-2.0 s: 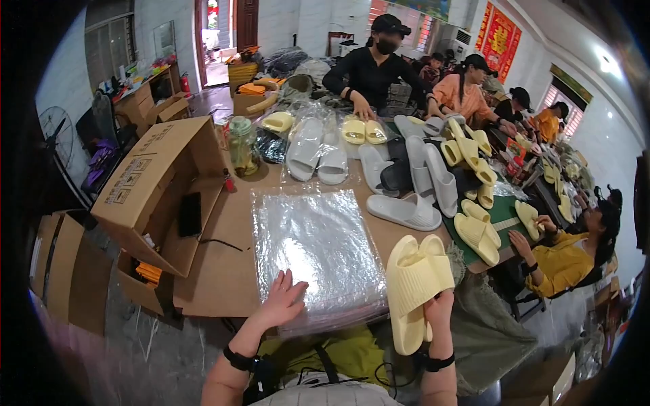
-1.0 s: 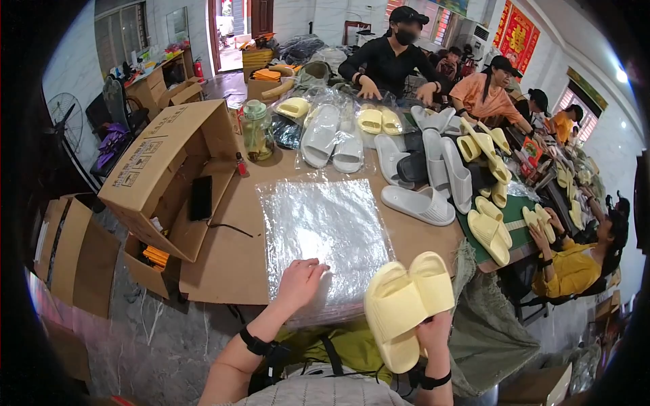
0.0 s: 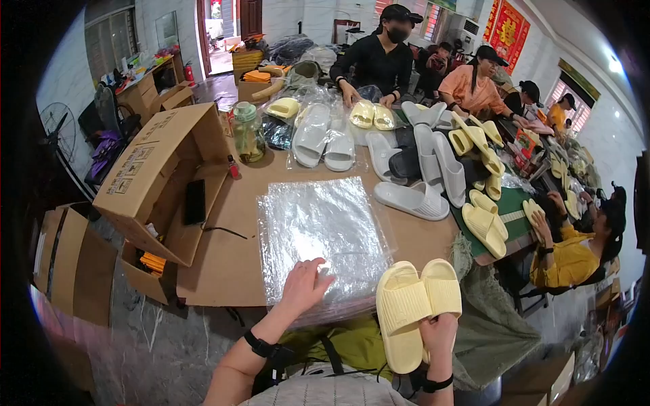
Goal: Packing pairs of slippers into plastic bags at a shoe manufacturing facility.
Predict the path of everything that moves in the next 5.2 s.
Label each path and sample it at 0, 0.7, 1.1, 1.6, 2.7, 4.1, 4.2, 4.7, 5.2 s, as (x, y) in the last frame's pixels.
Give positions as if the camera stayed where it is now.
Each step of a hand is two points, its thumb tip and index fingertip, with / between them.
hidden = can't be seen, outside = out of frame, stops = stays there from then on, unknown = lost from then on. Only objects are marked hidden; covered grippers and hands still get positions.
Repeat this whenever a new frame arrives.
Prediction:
pair of yellow slippers: (417, 308) (428, 308) (427, 310) (390, 313) (389, 315) (381, 305) (382, 306) (376, 305) (357, 291)
clear plastic bag: (323, 244) (326, 245) (326, 244) (322, 244) (322, 246) (321, 244) (316, 246) (317, 250) (333, 255)
left hand: (324, 276)/(323, 263) (334, 294)/(329, 277) (332, 283)/(329, 278) (326, 279)/(325, 275) (319, 272)/(325, 265) (339, 272)/(336, 267) (342, 278)/(337, 269) (357, 296)/(355, 280) (358, 307)/(373, 292)
right hand: (420, 314)/(429, 315) (430, 315)/(440, 314) (429, 316)/(438, 314) (394, 322)/(404, 307) (387, 328)/(397, 315) (376, 314)/(387, 311) (376, 314)/(388, 310) (366, 314)/(378, 310) (358, 299)/(368, 296)

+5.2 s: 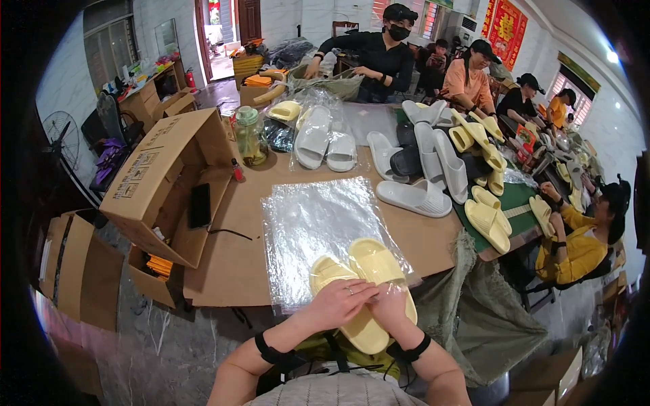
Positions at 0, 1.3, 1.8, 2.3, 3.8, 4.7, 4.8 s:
pair of yellow slippers: (363, 289) (340, 234) (340, 234) (340, 234) (333, 229) stops
clear plastic bag: (337, 254) (334, 249) (333, 250) (333, 251) (331, 242) (331, 235) (332, 236)
left hand: (363, 304)/(377, 289) (298, 302)/(299, 304) (304, 305)/(307, 305) (295, 300)/(300, 296) (329, 305)/(319, 270) (328, 306)/(308, 264) (327, 307)/(307, 264)
right hand: (364, 297)/(373, 294) (402, 281)/(405, 281) (407, 276)/(405, 278) (403, 269)/(404, 267) (335, 228)/(345, 229) (331, 219)/(337, 220) (335, 220)/(339, 223)

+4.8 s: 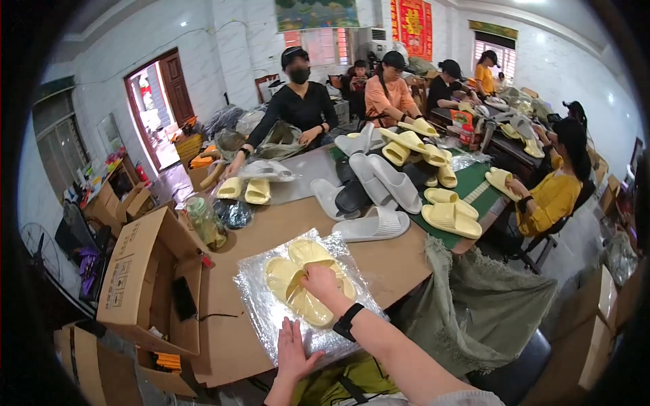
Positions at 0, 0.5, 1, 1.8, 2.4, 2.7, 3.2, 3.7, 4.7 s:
pair of yellow slippers: (308, 280) (384, 294) (485, 315) hidden hidden hidden hidden hidden hidden
clear plastic bag: (308, 289) (384, 301) (485, 317) hidden hidden hidden hidden hidden hidden
pair of yellow slippers: hidden (477, 192) (477, 192) (450, 199) (366, 204) (292, 280) (293, 291) (318, 281) (392, 307)
left hand: (326, 353)/(294, 322) (320, 351)/(285, 321) (324, 352)/(287, 323) (325, 353)/(292, 324) (328, 351)/(296, 323) (330, 349)/(300, 323) (330, 349)/(301, 323) (329, 347)/(302, 323) (326, 338)/(317, 316)
right hand: (305, 275)/(310, 275) (397, 296)/(399, 293) (483, 313)/(478, 316) (465, 215)/(471, 214) (425, 230)/(425, 221) (342, 287)/(339, 281) (320, 303)/(332, 277) (324, 277)/(334, 275) (418, 303)/(417, 298)

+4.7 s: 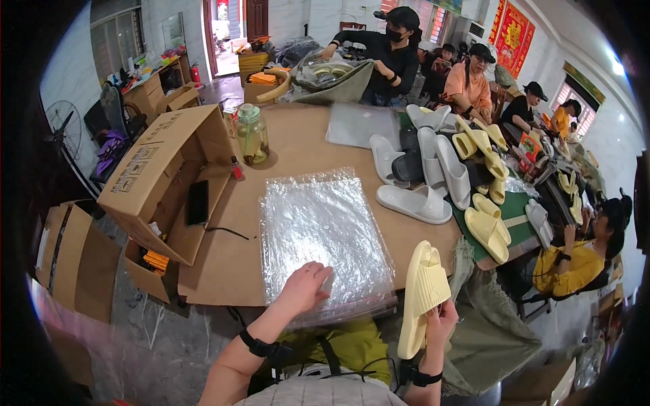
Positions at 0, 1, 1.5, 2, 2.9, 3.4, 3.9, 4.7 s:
pair of yellow slippers: (424, 294) (404, 306) (379, 308) (359, 291) (328, 233) stops
left hand: (328, 295)/(329, 269) (324, 266)/(324, 265) (331, 269)/(333, 266) (353, 288)/(355, 279) (272, 278)/(273, 269) (285, 292)/(280, 282) (281, 298)/(277, 280) (277, 288)/(282, 284)
right hand: (431, 298)/(432, 293) (410, 315)/(416, 305) (380, 318)/(386, 309) (360, 296)/(368, 295) (360, 325)/(359, 320) (390, 288)/(388, 291) (388, 290)/(385, 288) (392, 272)/(393, 271)

